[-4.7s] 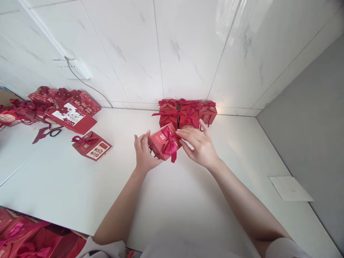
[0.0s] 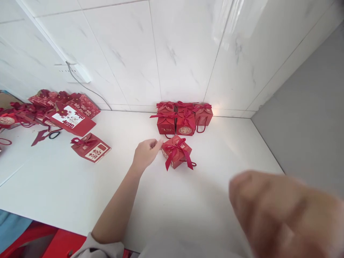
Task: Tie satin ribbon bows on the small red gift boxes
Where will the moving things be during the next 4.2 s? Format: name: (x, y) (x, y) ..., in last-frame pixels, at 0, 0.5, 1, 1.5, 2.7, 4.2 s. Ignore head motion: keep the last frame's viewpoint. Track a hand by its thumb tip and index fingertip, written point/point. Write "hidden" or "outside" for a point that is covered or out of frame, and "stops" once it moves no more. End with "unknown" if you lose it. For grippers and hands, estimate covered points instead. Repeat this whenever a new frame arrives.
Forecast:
small red gift box with satin bow: (176, 152) (177, 152) (175, 156) (175, 156) (178, 159) (175, 150)
left hand: (162, 142)/(160, 150) (170, 156)/(167, 165) (167, 156)/(163, 166) (164, 154)/(161, 165) (174, 173)/(171, 143) (170, 164)/(162, 142)

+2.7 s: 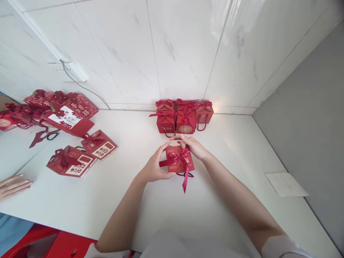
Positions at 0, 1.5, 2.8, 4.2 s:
small red gift box with satin bow: (179, 159) (175, 149) (160, 144) (161, 149)
left hand: (175, 173)/(171, 142) (171, 164)/(162, 142) (162, 160)/(139, 144) (151, 158)/(151, 139)
right hand: (182, 134)/(187, 152) (189, 138)/(184, 138) (184, 132)/(184, 142) (178, 154)/(170, 132)

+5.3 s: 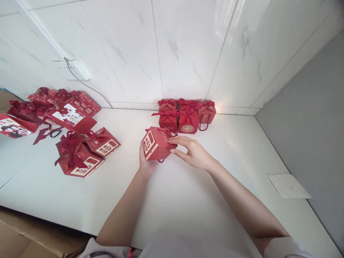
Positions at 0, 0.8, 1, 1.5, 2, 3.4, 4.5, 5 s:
small red gift box with satin bow: (158, 144) (168, 147) (174, 152) (174, 163) (174, 163) (173, 162) (167, 156) (166, 155)
right hand: (173, 150)/(167, 142) (182, 140)/(191, 148) (182, 139)/(189, 145) (179, 148)/(179, 150) (185, 155)/(181, 157) (180, 153)/(178, 154) (159, 181)/(154, 174) (160, 183)/(159, 180)

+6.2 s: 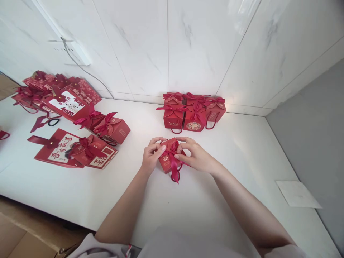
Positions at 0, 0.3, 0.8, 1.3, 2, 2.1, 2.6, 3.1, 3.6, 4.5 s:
small red gift box with satin bow: (171, 156) (173, 157) (173, 158) (172, 159) (177, 162) stops
left hand: (165, 146)/(162, 156) (166, 147)/(160, 157) (166, 148)/(157, 158) (165, 148)/(157, 158) (176, 157)/(165, 162) (178, 160)/(166, 162) (178, 162)/(172, 162) (178, 157)/(175, 158) stops
right hand: (176, 155)/(179, 157) (179, 150)/(187, 157) (185, 156)/(196, 160) (202, 152)/(206, 157) (187, 156)/(176, 151) (186, 159)/(175, 151) (192, 167)/(181, 147) (185, 167)/(180, 148) (187, 169)/(183, 148) unknown

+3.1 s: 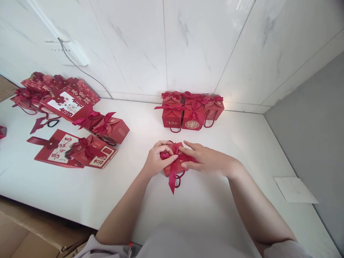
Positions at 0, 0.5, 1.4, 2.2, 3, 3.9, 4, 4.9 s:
small red gift box with satin bow: (175, 159) (174, 160) (175, 159) (174, 159) (175, 172) (176, 164) stops
left hand: (177, 156)/(173, 157) (177, 156)/(173, 157) (177, 157)/(174, 158) (166, 153)/(163, 160) (172, 156)/(170, 165) (170, 154)/(168, 163) stops

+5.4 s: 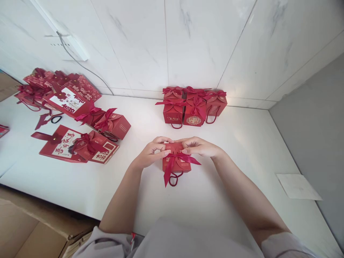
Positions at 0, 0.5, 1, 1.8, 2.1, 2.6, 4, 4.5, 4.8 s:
small red gift box with satin bow: (176, 158) (177, 159) (173, 151) (167, 148) (167, 148) (167, 148) (168, 152) stops
left hand: (170, 151)/(161, 159) (171, 151)/(159, 159) (168, 147)/(166, 150) (160, 138)/(155, 147) (165, 142)/(157, 146) (166, 144)/(165, 144) (170, 149)/(167, 147) (163, 141)/(164, 141) (155, 135)/(159, 135)
right hand: (183, 152)/(192, 154) (182, 154)/(194, 152) (183, 138)/(181, 135) (172, 173)/(176, 173) (180, 139)/(180, 136) (176, 156)/(184, 164) (178, 151)/(175, 139) (180, 152)/(175, 140) (187, 151)/(176, 138)

